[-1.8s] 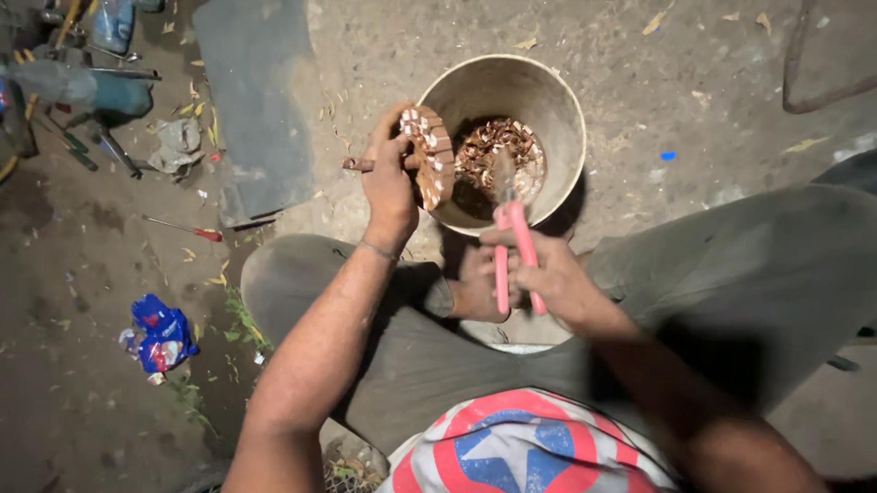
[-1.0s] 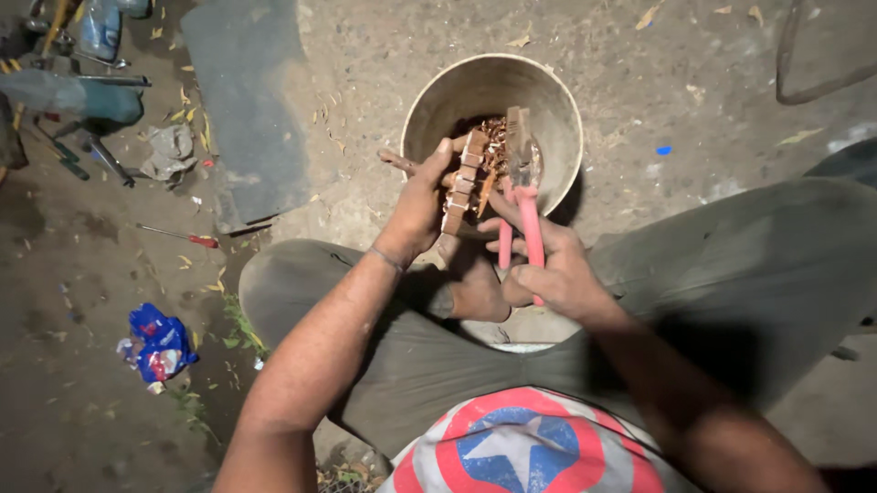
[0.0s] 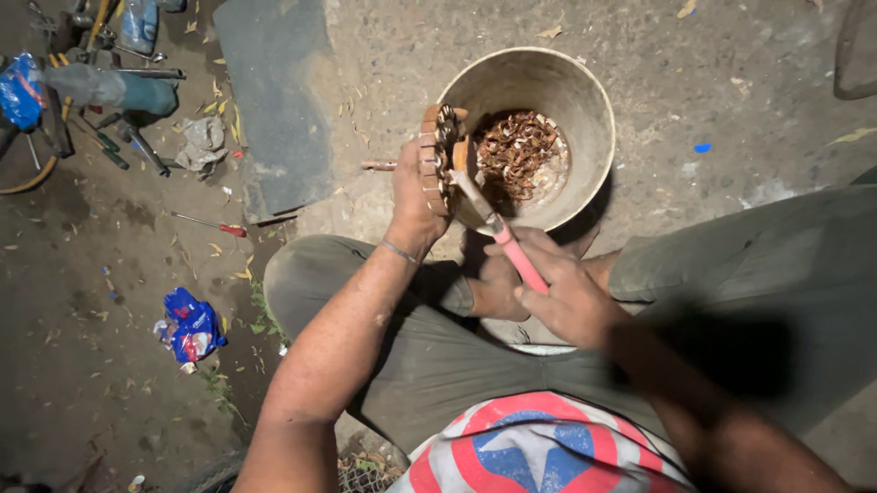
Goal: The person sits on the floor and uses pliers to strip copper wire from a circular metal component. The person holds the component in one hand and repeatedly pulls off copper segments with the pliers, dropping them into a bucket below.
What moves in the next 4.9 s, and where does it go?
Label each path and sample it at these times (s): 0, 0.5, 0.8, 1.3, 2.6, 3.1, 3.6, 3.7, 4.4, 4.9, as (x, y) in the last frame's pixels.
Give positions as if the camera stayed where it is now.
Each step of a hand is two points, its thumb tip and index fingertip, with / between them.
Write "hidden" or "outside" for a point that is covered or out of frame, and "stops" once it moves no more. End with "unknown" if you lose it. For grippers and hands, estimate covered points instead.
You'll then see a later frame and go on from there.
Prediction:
round slotted metal stator with shaft: (440, 160) (469, 162) (516, 134) (511, 158) (481, 152) (490, 143) (466, 136) (464, 139) (475, 150) (483, 149)
pink-handled pliers: (502, 233) (526, 225) (544, 210) (549, 197) (524, 222) (540, 216) (549, 185) (541, 195) stops
left hand: (428, 130)/(457, 115) (451, 132)/(471, 112) (491, 94)/(507, 89) (473, 84)/(498, 89) (460, 127)/(478, 105) (467, 110)/(484, 96) (448, 103)/(435, 96) (443, 105)/(439, 98) (457, 106)/(477, 115) (462, 111)/(483, 111)
right hand: (522, 296)/(497, 249) (544, 281)/(525, 233) (559, 276)/(534, 240) (568, 267)/(544, 232) (548, 288)/(518, 247) (522, 282)/(519, 278) (548, 232)/(551, 204) (541, 240)/(541, 205) (542, 251)/(542, 212) (547, 249)/(548, 209)

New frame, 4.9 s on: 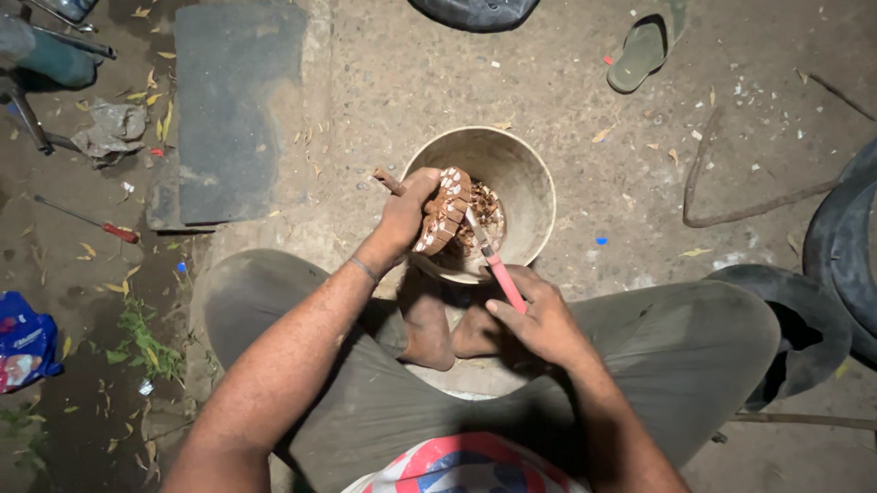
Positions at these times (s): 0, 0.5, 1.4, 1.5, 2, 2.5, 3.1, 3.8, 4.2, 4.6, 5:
round slotted metal stator with shaft: (443, 211) (430, 208) (436, 223) (436, 224) (446, 202) (426, 205) (435, 217) (441, 221) (448, 197) (438, 200) (425, 202)
pink-handled pliers: (493, 260) (493, 266) (494, 277) (491, 279) (489, 282) (482, 262) (498, 266) (496, 278) (491, 276) (470, 293) (466, 270)
left hand: (432, 175)/(448, 179) (423, 174)/(447, 176) (444, 191)/(460, 189) (443, 193)/(451, 180) (433, 177)/(434, 149) (412, 178)/(433, 163) (432, 188)/(443, 187) (444, 192)/(438, 184) (438, 178)/(426, 140) (420, 170)/(436, 145) (414, 178)/(436, 164)
right hand: (491, 307)/(495, 272) (493, 316)/(493, 277) (497, 311)/(516, 265) (493, 307)/(515, 273) (475, 330)/(476, 314) (484, 301)/(505, 277) (505, 305)/(499, 272) (494, 302)/(514, 280) (480, 308)/(485, 300) (460, 356)/(446, 339) (473, 320)/(466, 295)

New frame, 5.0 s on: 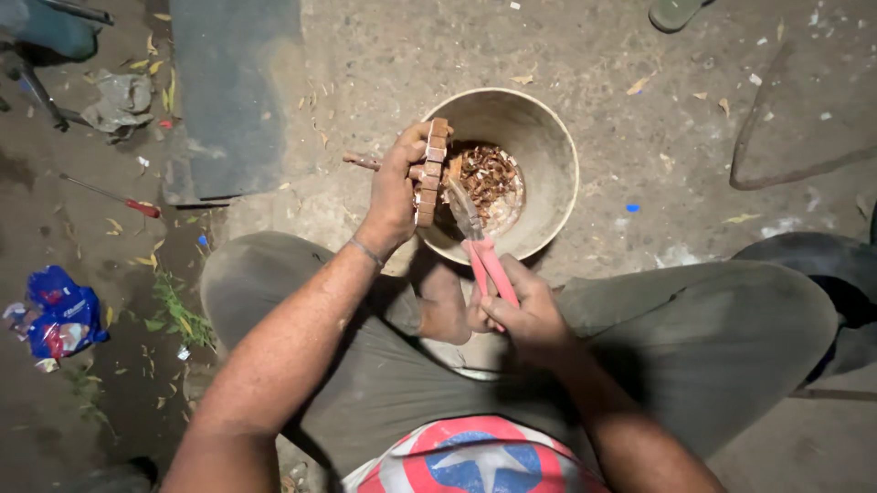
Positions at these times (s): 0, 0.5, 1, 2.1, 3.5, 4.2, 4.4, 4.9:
round slotted metal stator with shaft: (432, 173) (448, 179) (463, 187) (439, 164) (444, 190) (413, 165) (420, 164) (412, 156)
pink-handled pliers: (478, 246) (505, 243) (520, 246) (476, 260) (526, 213) (495, 235) (482, 247) (489, 244)
left hand: (419, 146)/(443, 129) (440, 152)/(456, 140) (472, 156)/(481, 164) (419, 143)/(424, 101) (435, 150)/(444, 167) (399, 119)/(451, 150) (402, 122)/(452, 144) (398, 129)/(437, 133)
right hand: (486, 301)/(478, 274) (518, 289)/(513, 249) (523, 278)/(531, 250) (478, 333)/(469, 318) (526, 248)/(544, 222) (486, 286)/(474, 260) (477, 301)/(463, 271) (494, 295)/(472, 257)

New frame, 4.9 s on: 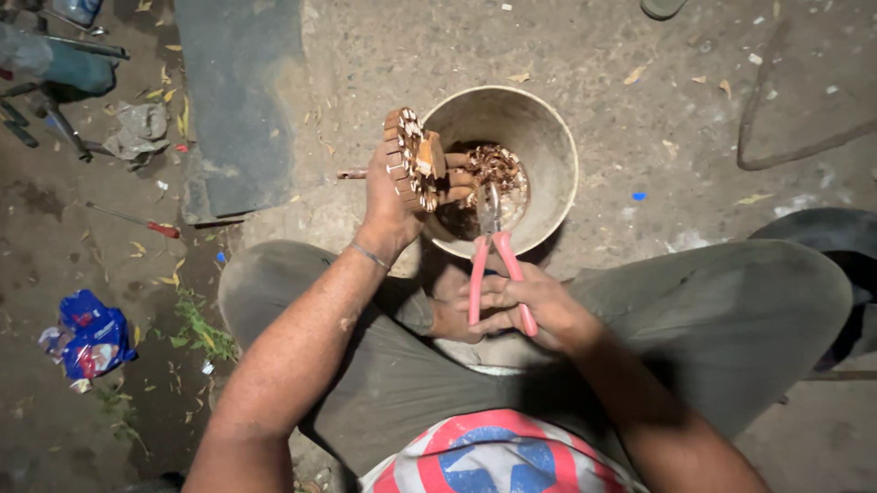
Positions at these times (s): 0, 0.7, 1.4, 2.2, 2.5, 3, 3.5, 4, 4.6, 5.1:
round slotted metal stator with shaft: (411, 162) (412, 161) (433, 168) (434, 151) (440, 160) (405, 160) (420, 170) (439, 193) (449, 177) (425, 167)
pink-handled pliers: (492, 242) (487, 224) (478, 240) (507, 213) (511, 211) (482, 229) (493, 237) (501, 251) (491, 264) (467, 276)
left hand: (396, 137)/(434, 138) (399, 140)/(427, 133) (415, 144)/(430, 135) (421, 129)/(399, 113) (426, 132)/(403, 139) (382, 125)/(406, 134) (403, 137)/(420, 143) (435, 163)/(444, 169) (432, 153)/(427, 115) (407, 145)/(422, 116)
right hand: (500, 292)/(477, 257) (487, 264)/(492, 251) (489, 286)/(478, 263) (507, 250)/(510, 230) (528, 243)/(526, 232) (483, 274)/(487, 239) (496, 279)/(492, 235) (516, 284)/(518, 247) (485, 312)/(482, 281) (494, 355)/(473, 344)

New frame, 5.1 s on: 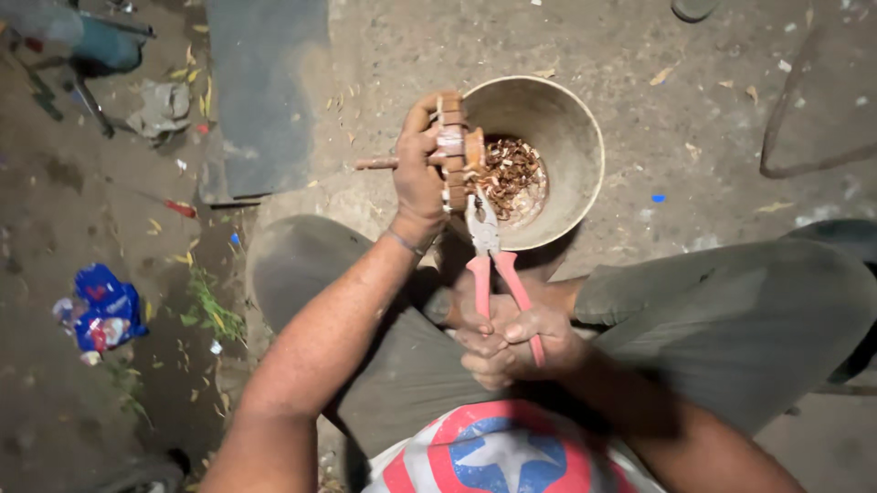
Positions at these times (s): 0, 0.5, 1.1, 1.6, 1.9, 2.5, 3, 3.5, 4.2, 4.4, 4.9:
round slotted metal stator with shaft: (451, 152) (443, 153) (430, 146) (447, 146) (456, 155) (453, 156) (445, 149) (451, 147) (441, 147) (440, 149) (450, 155)
pink-handled pliers: (491, 260) (531, 240) (493, 244) (516, 236) (500, 227) (508, 224) (552, 198) (542, 237) (501, 222) (497, 229) (489, 214)
left hand: (435, 129)/(451, 101) (412, 121)/(480, 115) (408, 115)/(459, 113) (432, 120)/(470, 125) (449, 123)/(481, 130) (438, 127)/(474, 133) (435, 119)/(478, 132) (433, 130)/(476, 135) (432, 116)/(474, 129) (428, 112)/(472, 133) (434, 134)/(477, 141)
right hand: (515, 339)/(493, 329) (523, 323)/(499, 309) (493, 308)/(473, 264) (511, 275)/(512, 245) (505, 262)/(511, 241) (514, 249)/(533, 246) (537, 234)/(544, 222) (524, 259)/(535, 236) (510, 256)/(523, 249) (500, 268)/(509, 250) (495, 270)/(499, 231)

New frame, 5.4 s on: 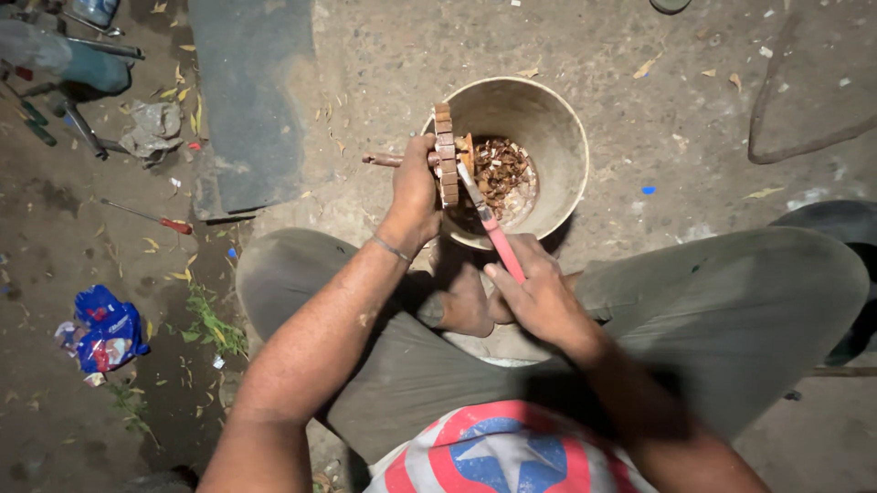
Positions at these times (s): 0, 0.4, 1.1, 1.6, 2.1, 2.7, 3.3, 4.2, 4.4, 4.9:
round slotted metal stator with shaft: (445, 156) (495, 134) (467, 165) (454, 156) (468, 146) (456, 151) (423, 155) (423, 154) (424, 152) (450, 158)
pink-handled pliers: (491, 225) (523, 212) (522, 226) (542, 201) (543, 189) (524, 199) (491, 245) (486, 258) (488, 257) (497, 267)
left hand: (430, 137)/(455, 148) (448, 133)/(476, 137) (458, 112)/(485, 125) (451, 115)/(444, 128) (438, 123)/(451, 122) (416, 124)/(439, 113) (385, 129)/(435, 96) (375, 125)/(427, 84) (376, 128)/(420, 86) (420, 131)/(435, 97)
right hand: (491, 272)/(494, 244) (520, 277)/(517, 282) (513, 296)/(510, 297) (534, 242)/(538, 221) (548, 240)/(552, 213) (539, 251)/(538, 220) (531, 318)/(478, 265) (559, 308)/(500, 324) (561, 305)/(498, 324) (490, 332)/(479, 335)

